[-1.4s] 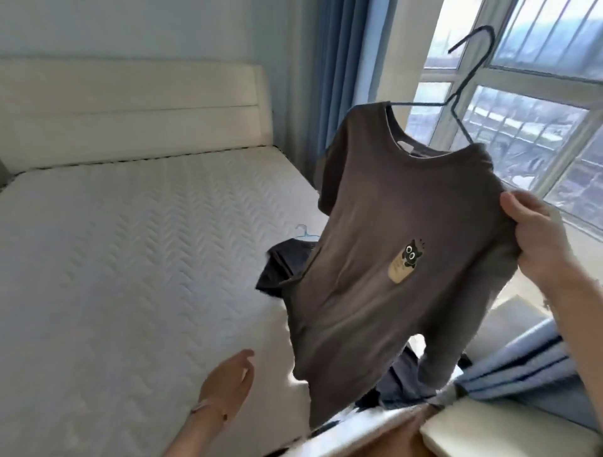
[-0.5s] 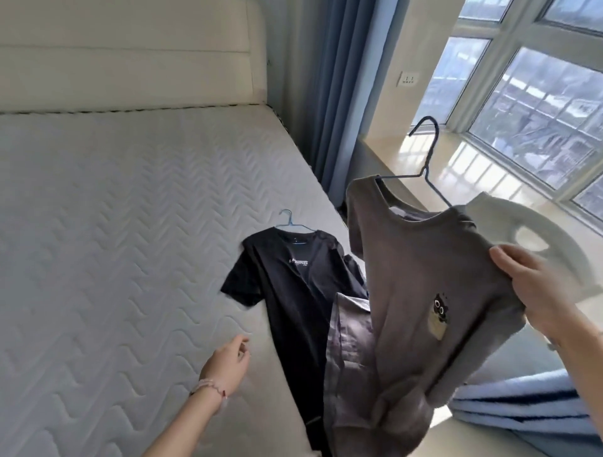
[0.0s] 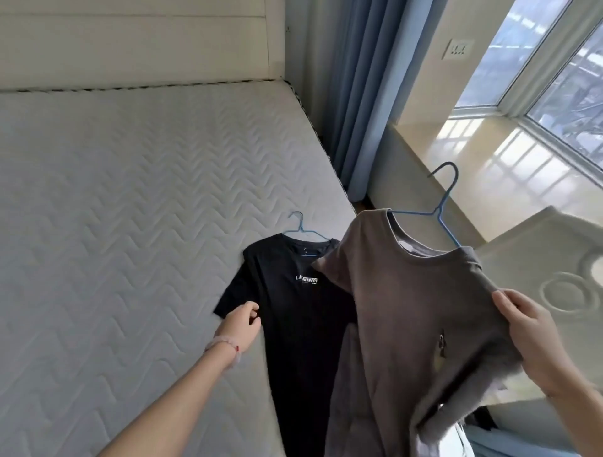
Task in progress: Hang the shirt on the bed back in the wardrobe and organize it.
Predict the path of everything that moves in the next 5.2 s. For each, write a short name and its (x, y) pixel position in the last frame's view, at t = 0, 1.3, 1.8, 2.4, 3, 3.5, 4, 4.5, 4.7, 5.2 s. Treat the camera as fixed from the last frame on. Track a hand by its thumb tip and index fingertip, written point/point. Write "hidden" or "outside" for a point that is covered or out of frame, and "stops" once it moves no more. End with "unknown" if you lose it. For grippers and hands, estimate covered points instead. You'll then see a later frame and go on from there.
gray cat-print T-shirt on blue hanger: (415, 349) (379, 324) (413, 344) outside hidden hidden hidden hidden hidden hidden
black Li-Ning T-shirt on blue hanger: (300, 335) (294, 335) (295, 332) outside hidden hidden hidden hidden hidden hidden
left hand: (257, 319)/(257, 310) (274, 259)/(272, 264) (243, 272)/(243, 282) outside unknown
right hand: (492, 295)/(479, 295) (420, 309)/(413, 309) (475, 321)/(466, 327) outside unknown

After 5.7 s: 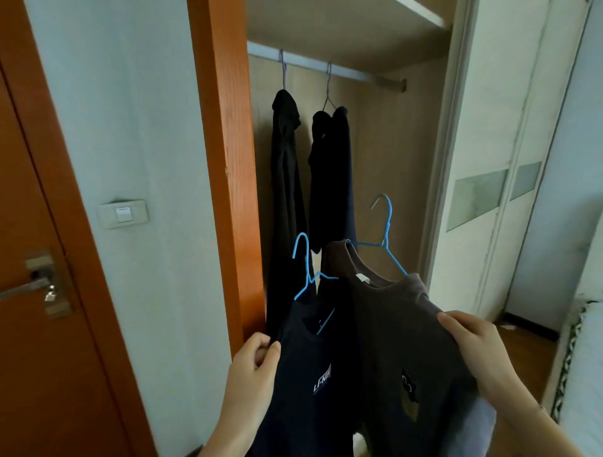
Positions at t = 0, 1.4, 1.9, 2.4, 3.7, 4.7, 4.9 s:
gray cat-print T-shirt on blue hanger: (405, 372) (453, 232) (495, 207) (602, 143) hidden (502, 156) (492, 141)
black Li-Ning T-shirt on blue hanger: (306, 391) (361, 270) (355, 285) (320, 293) hidden (420, 209) (419, 195)
left hand: (278, 343)/(279, 360) (330, 253)/(340, 261) (315, 253)/(324, 266) (279, 262)/(292, 276) unknown
right hand: (438, 315)/(427, 325) (448, 210)/(447, 221) unknown

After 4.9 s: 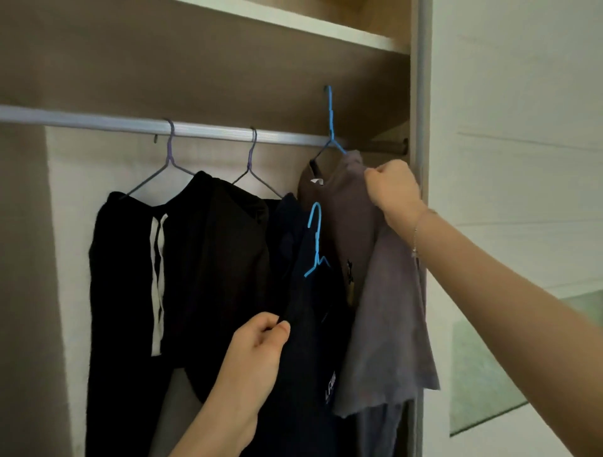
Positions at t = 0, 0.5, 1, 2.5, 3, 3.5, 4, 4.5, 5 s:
gray cat-print T-shirt on blue hanger: (377, 302) (360, 290) (375, 315) (388, 216) stops
black Li-Ning T-shirt on blue hanger: (301, 377) (326, 342) (329, 360) (270, 329) (308, 319) (345, 312) (332, 297) (316, 294) (296, 293)
left hand: (286, 319)/(295, 342) (313, 305)/(316, 323) (312, 298)/(318, 313) (232, 229)/(242, 239) (293, 223)/(296, 238) (323, 218)/(318, 228) (303, 214)/(301, 225) (301, 202)/(302, 212) (265, 194)/(265, 207)
right hand: (363, 164)/(364, 179) (353, 182)/(352, 185) (362, 201)/(364, 200) (331, 209)/(324, 203) (340, 194)/(333, 191) (353, 204)/(352, 195) (345, 199)/(342, 197) (343, 202)/(343, 195) (326, 193)/(324, 200)

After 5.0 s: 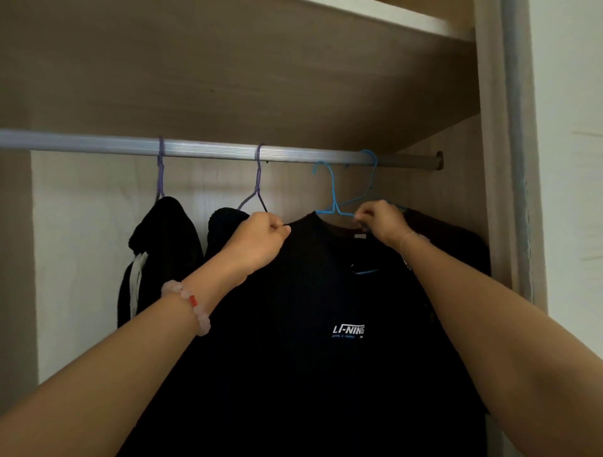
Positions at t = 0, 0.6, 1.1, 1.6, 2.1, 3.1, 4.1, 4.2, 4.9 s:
black Li-Ning T-shirt on blue hanger: (330, 349) (328, 349) (367, 324) (341, 328) (330, 336) (320, 357) (314, 362) stops
black drawstring pants on purple hanger: (160, 264) (160, 264) (160, 264) (160, 264) (160, 264) (160, 264) (103, 385) (94, 384) outside
navy pants on purple hanger: (224, 231) (224, 231) (224, 339) (237, 336) (252, 348) (219, 361) (211, 371) (217, 363) (81, 393)
left hand: (287, 223)/(287, 239) (252, 235)/(254, 233) (237, 234)/(250, 220) (245, 233)/(247, 209) (269, 245)/(260, 205) (219, 233)/(221, 229) (97, 229)/(95, 235) (73, 223)/(73, 241) outside
right hand: (356, 217)/(354, 225) (367, 209)/(363, 218) (391, 165)/(385, 170) (346, 182)/(344, 183) (334, 201)/(329, 207) (333, 231)/(331, 207) (169, 240)/(186, 233) (185, 242)/(190, 218) (75, 251)/(71, 222)

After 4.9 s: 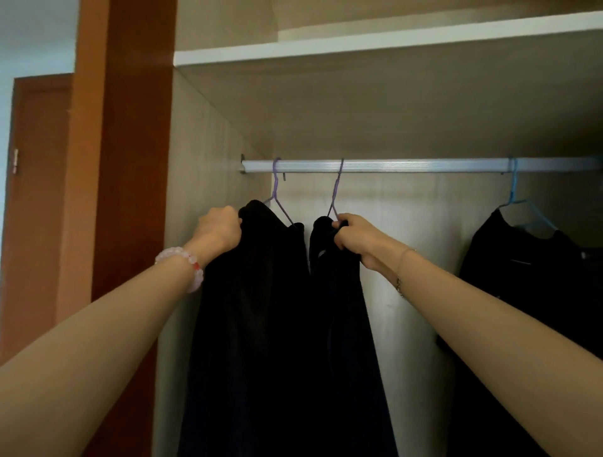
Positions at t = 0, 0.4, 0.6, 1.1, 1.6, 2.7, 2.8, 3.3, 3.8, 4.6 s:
gray cat-print T-shirt on blue hanger: (594, 283) (594, 283) (594, 283) (594, 283) (594, 283) outside outside (581, 362) (474, 353) (461, 365)
black Li-Ning T-shirt on blue hanger: (514, 297) (514, 297) (514, 297) (551, 361) (473, 349) (416, 346) (404, 338) (401, 317) (394, 340) (361, 350)
black drawstring pants on purple hanger: (250, 330) (228, 330) (239, 338) (278, 280) stops
navy pants on purple hanger: (344, 335) (312, 334) (317, 336) (353, 341) (336, 335) (354, 259) stops
left hand: (238, 217)/(231, 228) (221, 221)/(213, 228) (260, 210)/(255, 197) (340, 232)/(341, 229) (328, 239)/(325, 228) (419, 241)/(410, 206) (406, 238)/(402, 216) (377, 245)/(400, 243) (346, 228)/(353, 226) (364, 242)/(366, 221)
right hand: (340, 241)/(331, 222) (324, 251)/(316, 232) (352, 240)/(348, 231) (567, 244)/(581, 242) (459, 240)/(461, 237) outside outside outside (471, 222)/(468, 230) (376, 208)/(364, 199)

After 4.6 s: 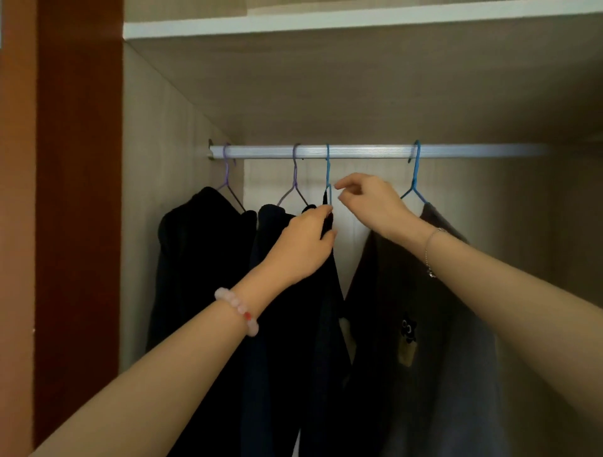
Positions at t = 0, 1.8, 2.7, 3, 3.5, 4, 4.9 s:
black Li-Ning T-shirt on blue hanger: (325, 330) (323, 220) stops
black drawstring pants on purple hanger: (198, 278) hidden (281, 215) stops
navy pants on purple hanger: (273, 335) hidden hidden hidden hidden (280, 335) (262, 318)

